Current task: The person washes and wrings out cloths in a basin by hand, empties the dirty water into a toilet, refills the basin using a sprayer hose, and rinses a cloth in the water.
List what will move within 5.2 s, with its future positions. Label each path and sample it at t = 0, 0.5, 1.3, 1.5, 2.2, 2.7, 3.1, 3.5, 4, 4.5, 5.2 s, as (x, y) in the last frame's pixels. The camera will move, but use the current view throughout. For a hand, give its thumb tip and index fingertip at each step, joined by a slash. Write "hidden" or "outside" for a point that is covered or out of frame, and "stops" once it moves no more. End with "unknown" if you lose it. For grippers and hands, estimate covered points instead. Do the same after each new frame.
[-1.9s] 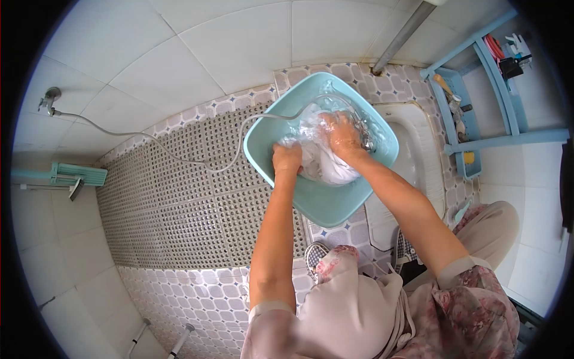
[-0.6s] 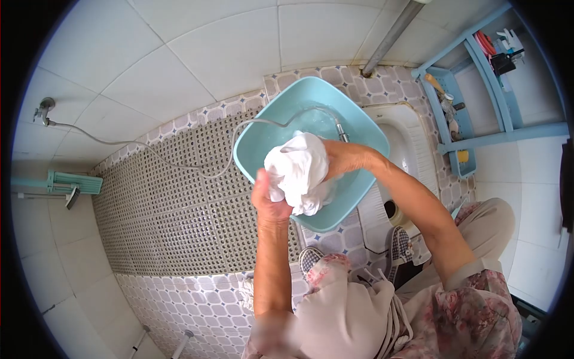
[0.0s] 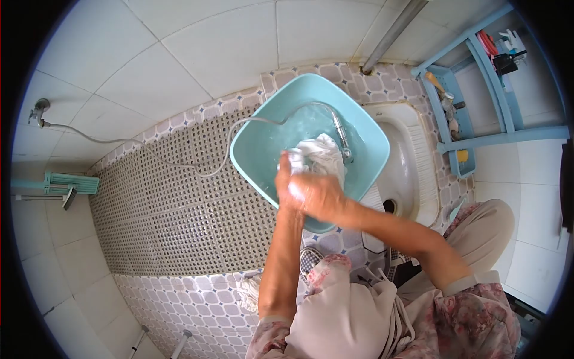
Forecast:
white garment: (316, 162) (314, 177) (313, 148) (310, 141) (353, 52) (306, 152) (307, 165) (317, 168) (323, 169) (309, 165) (315, 168)
left hand: (284, 153)/(297, 156) (296, 162)/(309, 161) (286, 146)/(276, 143) (276, 144)/(269, 137) (272, 13)/outside (333, 200)/(326, 184) (311, 176)/(300, 167) (287, 149)/(284, 152) (292, 160)/(307, 154) (286, 158)/(269, 152) (274, 156)/(283, 152)
right hand: (289, 188)/(295, 176) (302, 145)/(311, 147) (320, 113)/(322, 111) (337, 109)/(333, 103) (500, 28)/outside (336, 158)/(328, 157) (321, 179)/(308, 161) (306, 150)/(306, 128) (288, 195)/(297, 188) (307, 150)/(305, 130) (303, 150)/(291, 131)

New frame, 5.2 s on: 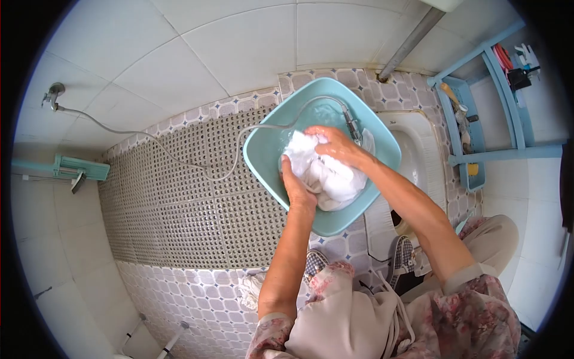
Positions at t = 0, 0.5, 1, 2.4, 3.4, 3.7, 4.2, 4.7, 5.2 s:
white garment: (326, 172) (329, 177) (327, 174) (328, 176) (329, 179) (330, 178) (327, 180) (332, 175) (360, 152)
left hand: (286, 157)/(296, 154) (302, 158)/(313, 152) (300, 161)/(278, 158) (297, 169)/(293, 161) (325, 190)/(318, 182) (321, 188)/(315, 179) (301, 178)/(314, 167) (287, 154)/(322, 153) (325, 189)/(324, 167)
right hand: (316, 153)/(305, 134) (305, 156)/(312, 158) (312, 146)/(313, 127) (335, 162)/(335, 156) (344, 159)/(344, 147) (354, 164)/(347, 157) (339, 178)/(329, 165) (341, 143)/(332, 142) (400, 110)/(389, 107)

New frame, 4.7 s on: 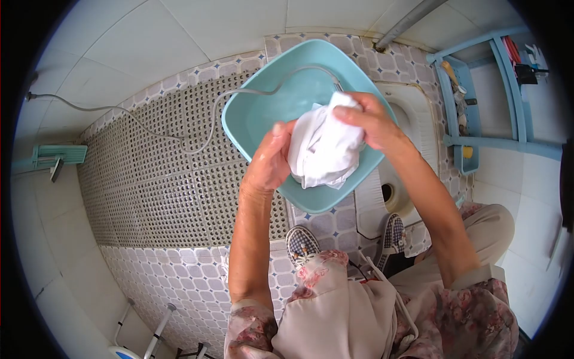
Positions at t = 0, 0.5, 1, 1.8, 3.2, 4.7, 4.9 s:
white garment: (325, 145) (360, 121) (325, 126) (311, 138) (315, 121) (326, 143) (359, 150)
left hand: (272, 119)/(313, 120) (317, 163)/(315, 136) (289, 120)/(288, 113) (272, 113)/(281, 113) (272, 107)/(270, 107) (294, 142)/(297, 138) (299, 110)/(309, 102)
right hand: (337, 108)/(326, 108) (412, 77)/(398, 73) (357, 90)/(355, 91) (309, 118)/(308, 102) (330, 82)/(326, 82) (357, 139)/(340, 129) (418, 149)/(395, 111)

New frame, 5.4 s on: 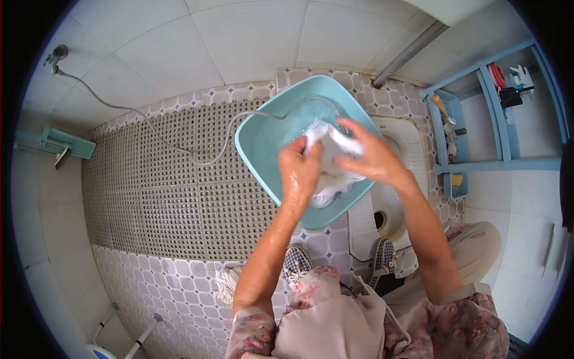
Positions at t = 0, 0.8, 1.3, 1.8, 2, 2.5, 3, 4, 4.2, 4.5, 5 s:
white garment: (330, 163) (316, 158) (319, 160) (318, 161) (320, 164) (328, 159) (309, 150) (304, 161) (307, 160) (314, 158) (311, 156)
left hand: (319, 142)/(320, 144) (326, 176)/(324, 156) (322, 174)/(321, 157) (319, 168)/(320, 163) (324, 169)/(327, 167) (323, 161)/(313, 154) (235, 122)/(245, 121) (276, 145)/(264, 137) (289, 156)/(280, 126) (315, 162)/(315, 143) (309, 161)/(302, 159)
right hand: (346, 160)/(340, 127) (338, 153)/(332, 127) (337, 160)/(335, 131) (334, 170)/(328, 138) (337, 173)/(325, 149) (345, 147)/(335, 124) (356, 126)/(354, 125) (325, 168)/(337, 161) (326, 167)/(334, 159) (337, 161)/(339, 156) (324, 174)/(326, 162)

